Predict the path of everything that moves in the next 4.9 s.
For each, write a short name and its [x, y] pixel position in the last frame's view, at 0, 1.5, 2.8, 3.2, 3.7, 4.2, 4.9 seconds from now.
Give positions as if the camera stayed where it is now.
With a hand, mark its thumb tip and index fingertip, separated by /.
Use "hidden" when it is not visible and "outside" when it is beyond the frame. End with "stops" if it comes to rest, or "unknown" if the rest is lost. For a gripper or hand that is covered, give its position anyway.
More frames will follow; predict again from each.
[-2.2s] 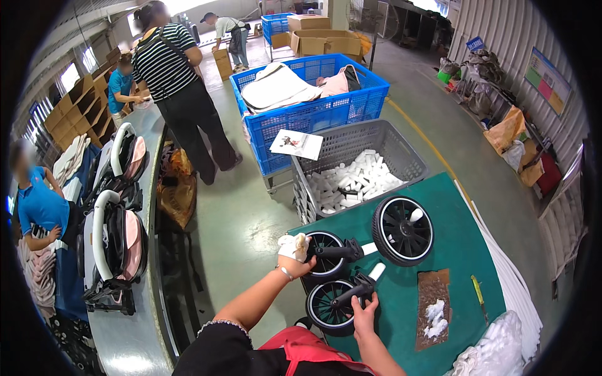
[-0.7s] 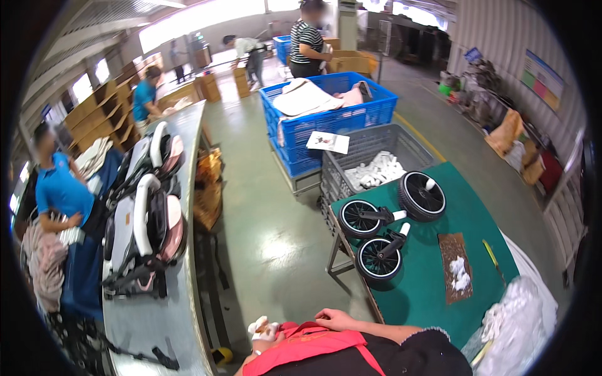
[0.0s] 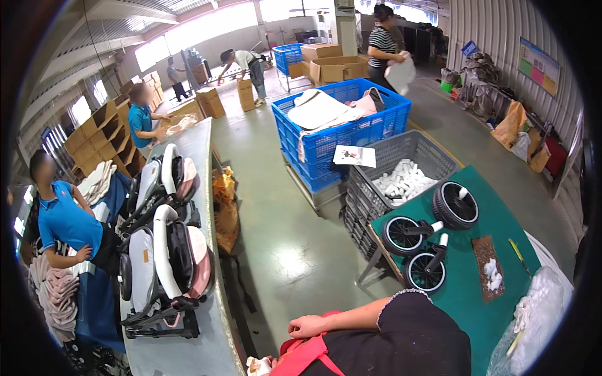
left hand: [279, 359]/[275, 356] [296, 299]/[285, 295] outside outside outside outside [193, 345]/[196, 353]
right hand: [292, 336]/[292, 332] [316, 363]/[311, 364] outside outside outside outside [278, 375]/[283, 369]

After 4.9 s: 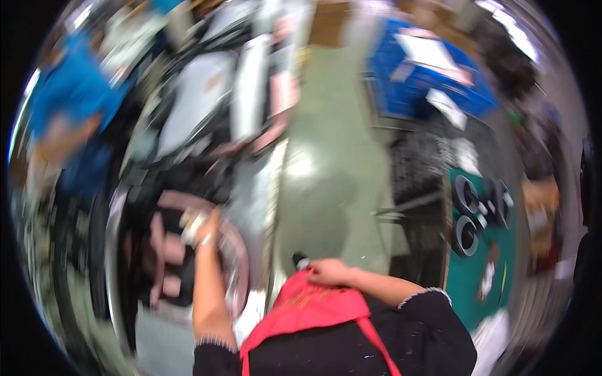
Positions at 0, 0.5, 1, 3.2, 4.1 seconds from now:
pink and black stroller seat: [183, 254] [168, 282] [168, 282] [168, 282] hidden
left hand: [216, 215]/[209, 225] [269, 330]/[263, 324] [276, 367]/[268, 366] [251, 375]/[245, 371] [314, 289]/[322, 275]
right hand: [307, 279]/[310, 272] [277, 315]/[276, 304] [262, 363]/[261, 354] [263, 343]/[263, 335] [357, 310]/[355, 308]

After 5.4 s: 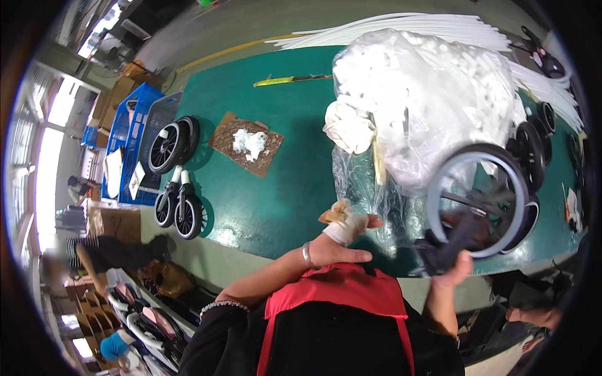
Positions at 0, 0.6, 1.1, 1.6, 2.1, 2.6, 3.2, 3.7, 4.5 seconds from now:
small caster wheel with black fork: [475, 207] [226, 180] [150, 153] [153, 211] [129, 245] [125, 263] [141, 226] [141, 214] [149, 202]
small caster wheel with black fork: [503, 169] [503, 169] [503, 169] [511, 154] [353, 200] [345, 180] [336, 165] [323, 116] [313, 104]
left hand: [364, 258]/[373, 224] [235, 232]/[266, 206] [167, 208]/[182, 165] [164, 271]/[190, 223] [152, 303]/[156, 245] [140, 299]/[138, 262] [144, 259]/[156, 236] [141, 241]/[152, 219] [146, 229]/[159, 212]
right hand: [460, 251]/[455, 221] [301, 235]/[311, 198] [487, 183]/[503, 176] [507, 168]/[517, 161] [377, 204]/[379, 193] [315, 215]/[345, 203] [328, 199]/[346, 182] [284, 130]/[300, 119] [276, 123]/[294, 112]

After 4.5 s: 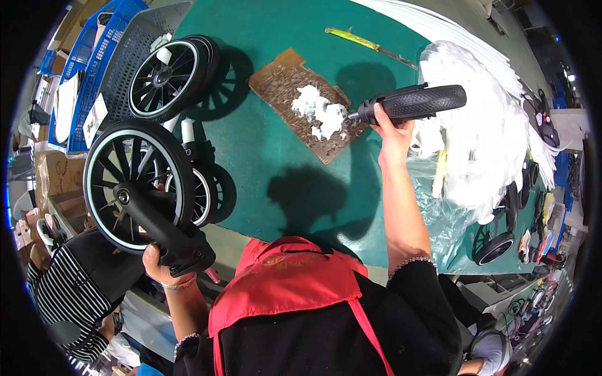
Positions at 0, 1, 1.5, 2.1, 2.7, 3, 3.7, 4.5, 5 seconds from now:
small caster wheel with black fork: [139, 191] [154, 195] [158, 154] [250, 48] [231, 53] [188, 78] [228, 145] [251, 186] [251, 186]
small caster wheel with black fork: [416, 102] [415, 129] [412, 144] [414, 187] [407, 176] [387, 169] [409, 166] [334, 200] [334, 200]
left hand: [147, 247]/[157, 204] [158, 242]/[166, 201] [179, 171]/[187, 156] [285, 70]/[267, 58] [267, 77]/[243, 58] [209, 89]/[219, 85] [239, 175]/[247, 161] [223, 198]/[220, 191] [321, 237]/[321, 218]
right hand: [375, 107]/[392, 99] [393, 124]/[389, 117] [398, 139]/[387, 131] [383, 201]/[380, 187] [370, 197]/[371, 181] [358, 208]/[368, 185] [376, 200]/[372, 177] [366, 230]/[378, 215] [504, 232]/[514, 237]

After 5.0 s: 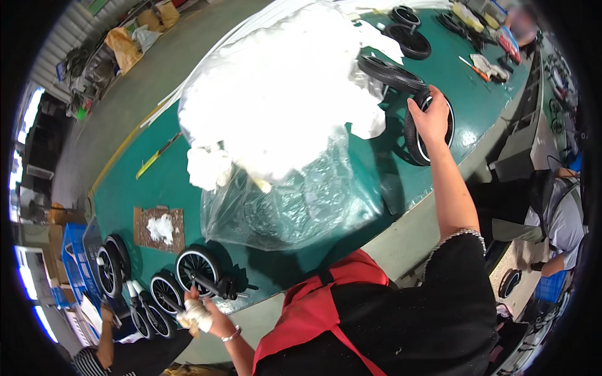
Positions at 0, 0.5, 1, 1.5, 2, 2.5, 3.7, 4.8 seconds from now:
large black spoked wheel: [433, 127] [433, 126] [433, 140] [331, 144] [146, 200] [139, 203] [262, 200] [319, 271]
large black spoked wheel: [391, 74] [391, 74] [405, 77] [138, 279] [162, 373] [154, 372] [128, 240] [109, 269]
left hand: [205, 299]/[189, 290] [380, 108]/[386, 82] [403, 91]/[394, 72] [103, 310]/[110, 291] outside outside [150, 247]/[136, 246] [114, 267]/[111, 262]
right hand: [407, 106]/[428, 90] [419, 150]/[434, 137] [428, 166]/[435, 161] [320, 223]/[328, 203] [164, 225]/[162, 211] [157, 221]/[156, 207] [268, 259]/[273, 244] [333, 307]/[337, 297]

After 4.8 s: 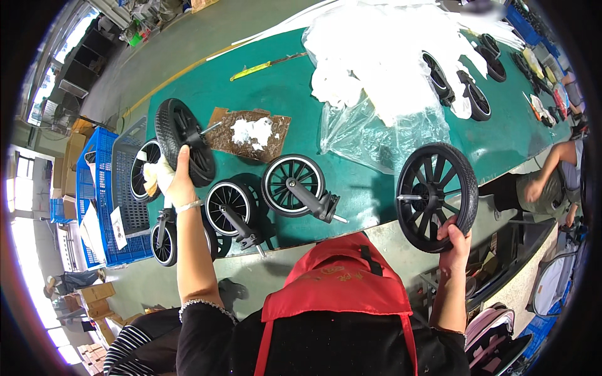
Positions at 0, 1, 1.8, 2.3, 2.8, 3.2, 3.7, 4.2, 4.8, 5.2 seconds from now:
large black spoked wheel: [436, 197] [454, 139] stops
large black spoked wheel: [185, 141] [398, 164] stops
white foam sleeve: hidden hidden [405, 46] [400, 140] [376, 190] [305, 259] [339, 270] [326, 251] [412, 224] [485, 132]
white foam sleeve: hidden hidden hidden hidden hidden [367, 75] [429, 152] [403, 158] [410, 156] [410, 156]
left hand: [186, 148]/[180, 143] [363, 188]/[358, 184] [362, 192]/[352, 182] [412, 145]/[399, 136] [382, 187]/[373, 181] [308, 256]/[299, 242] [338, 277]/[341, 267] [320, 242]/[331, 231] [399, 230]/[397, 215] [380, 212]/[379, 202]
right hand: [451, 227]/[450, 221] [475, 109]/[475, 98] [393, 44]/[393, 38] [366, 78]/[351, 76] [357, 85]/[357, 76] [365, 81]/[363, 68] [431, 159]/[429, 145] [404, 160]/[403, 154] [420, 220]/[413, 205] [488, 132]/[488, 127]

